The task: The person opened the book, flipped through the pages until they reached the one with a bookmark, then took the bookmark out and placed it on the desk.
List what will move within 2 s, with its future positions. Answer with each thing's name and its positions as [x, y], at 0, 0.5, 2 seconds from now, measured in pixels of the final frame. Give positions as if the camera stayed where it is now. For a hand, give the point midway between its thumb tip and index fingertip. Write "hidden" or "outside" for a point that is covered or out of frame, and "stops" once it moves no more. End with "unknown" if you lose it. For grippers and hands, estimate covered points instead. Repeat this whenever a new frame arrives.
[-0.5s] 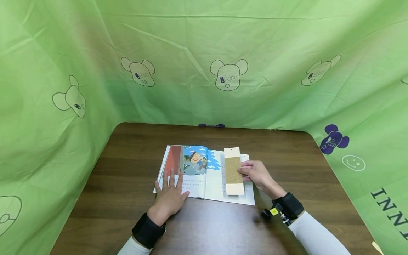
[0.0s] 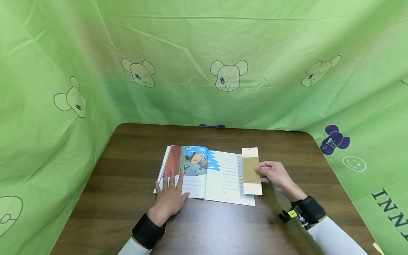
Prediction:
tan and cream paper bookmark: [252, 171] [263, 175] [267, 180]
right hand: [261, 170] [271, 174] [279, 178]

